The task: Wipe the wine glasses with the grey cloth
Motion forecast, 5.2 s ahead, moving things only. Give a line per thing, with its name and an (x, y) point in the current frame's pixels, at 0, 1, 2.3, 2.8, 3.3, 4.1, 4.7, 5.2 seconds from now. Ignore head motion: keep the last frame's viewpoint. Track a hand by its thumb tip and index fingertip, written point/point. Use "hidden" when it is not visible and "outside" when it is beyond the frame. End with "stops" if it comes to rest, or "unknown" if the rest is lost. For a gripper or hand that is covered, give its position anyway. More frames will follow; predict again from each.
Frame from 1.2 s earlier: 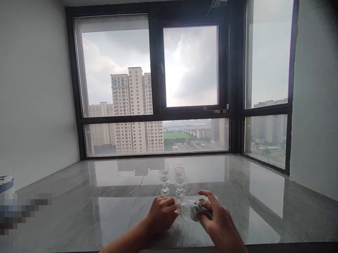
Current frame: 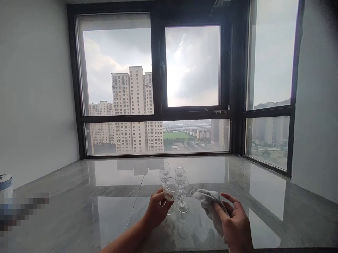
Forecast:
grey cloth: (212, 204) (211, 209) hidden hidden (211, 210) (212, 210) (212, 209) (215, 211)
small clear wine glass: (170, 190) (167, 195) (124, 180) (114, 175) stops
small clear wine glass: (164, 179) (164, 179) (164, 179) (164, 179) (164, 179) (110, 185) (107, 182) (107, 182)
left hand: (173, 200)/(172, 202) (168, 200)/(167, 202) (126, 188)/(124, 191) (113, 188)/(114, 188) (162, 197)/(160, 191) (113, 194)/(110, 197) (133, 210)/(132, 210) (184, 206)/(184, 208)
right hand: (213, 198)/(220, 194) (215, 205)/(220, 202) unknown

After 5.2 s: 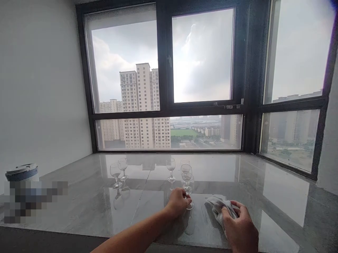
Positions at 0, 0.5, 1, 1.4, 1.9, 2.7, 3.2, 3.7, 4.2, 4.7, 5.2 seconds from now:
small clear wine glass: (187, 190) (120, 189) (107, 188) stops
small clear wine glass: (171, 167) (171, 167) (171, 167) (171, 167) (163, 169) (136, 169) stops
small clear wine glass: (186, 176) (186, 176) (186, 176) (186, 176) (186, 176) (186, 176) (186, 176) (186, 176) (163, 179) (133, 176) (133, 176)
left hand: (190, 201)/(190, 203) (124, 198)/(118, 202) (114, 202)/(105, 209) (168, 190)/(166, 183) (164, 179)/(162, 180) (140, 182)/(134, 178) (138, 176)/(136, 175) (175, 194)/(175, 186) (165, 192)/(163, 192) (136, 190)/(132, 187) (187, 180)/(184, 173)

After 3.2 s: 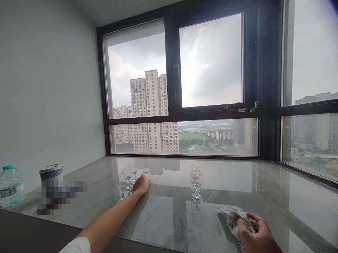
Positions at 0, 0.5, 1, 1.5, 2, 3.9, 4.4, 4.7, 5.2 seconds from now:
grey cloth: (234, 219) (234, 220) (236, 221) (233, 220) (235, 217) hidden (211, 203) (217, 206) (219, 206)
small clear wine glass: (196, 184) (196, 184) (172, 185) (144, 179) stops
small clear wine glass: (195, 174) (195, 174) (195, 174) (195, 174) (195, 175) (195, 197) (194, 195) (197, 197) (197, 194)
left hand: (148, 180)/(146, 178) (185, 201)/(185, 192) (175, 198)/(172, 198) (146, 194)/(142, 190) (198, 187)/(193, 180) (189, 200)/(186, 195) (185, 194)/(188, 194) (186, 195)/(190, 194) (189, 192)/(192, 195)

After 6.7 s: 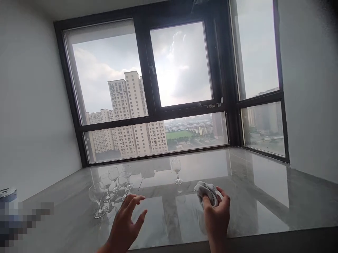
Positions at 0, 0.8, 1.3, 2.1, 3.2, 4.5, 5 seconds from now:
grey cloth: (206, 193) (199, 192) (202, 193) (198, 194) (197, 197) (193, 193) (206, 193)
small clear wine glass: (97, 198) (101, 202) (183, 188) (184, 191) (186, 194) (186, 193) (176, 181)
left hand: (143, 208)/(142, 200) (112, 203)/(108, 211) (174, 191)/(175, 192) (183, 192)/(187, 197) (177, 191)/(181, 189) (179, 194)/(182, 197) (179, 188)/(180, 189)
right hand: (205, 192)/(215, 188) (196, 191)/(206, 187) (200, 192)/(210, 186) (192, 190)/(203, 183) (200, 200)/(200, 183) (190, 191)/(198, 182) (204, 188)/(216, 185)

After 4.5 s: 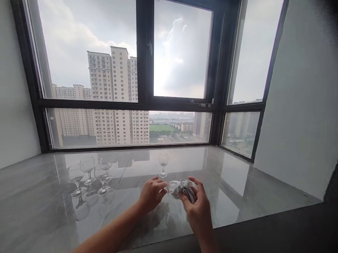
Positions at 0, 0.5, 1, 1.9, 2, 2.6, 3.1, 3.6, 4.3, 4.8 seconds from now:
grey cloth: (183, 190) (193, 189) (193, 189) (195, 190) (191, 192) (187, 190) (189, 187) (183, 197) (178, 191) (186, 190)
small clear wine glass: (174, 188) (163, 176) (163, 175) (165, 170) stops
small clear wine glass: (102, 176) (102, 176) (102, 176) (102, 176) (102, 176) (120, 173) (171, 184) (173, 198) (167, 187) (165, 187)
left hand: (165, 189)/(168, 192) (164, 183)/(165, 183) (161, 184)/(161, 182) (144, 180)/(146, 181) (125, 178)/(125, 176) (121, 179)/(120, 173) (161, 193)/(167, 181) (166, 203)/(171, 188) (169, 195)/(165, 179) (168, 189)/(165, 181)
right hand: (182, 188)/(188, 179) (194, 185)/(203, 182) (194, 186)/(202, 182) (192, 187)/(202, 183) (190, 187)/(199, 183) (187, 186)/(195, 182) (186, 187)/(194, 180) (180, 194)/(185, 186) (176, 188)/(184, 182) (188, 185)/(196, 181)

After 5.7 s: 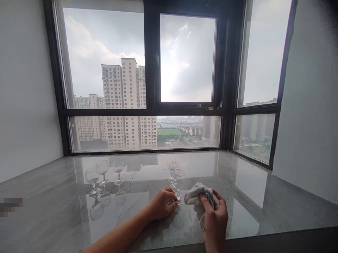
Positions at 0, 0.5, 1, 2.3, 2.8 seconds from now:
grey cloth: (201, 196) (198, 197) (198, 197) (189, 195) (186, 196)
small clear wine glass: (118, 170) (118, 173) (127, 171) (176, 197) (175, 196)
left hand: (176, 204)/(179, 204) (125, 172)/(118, 170) (130, 173)/(129, 170) (168, 195)/(171, 193) (167, 193)/(170, 193)
right hand: (201, 190)/(211, 190) (198, 192)/(209, 190) (199, 190)/(209, 189) (187, 197)/(194, 182) (184, 196)/(190, 182)

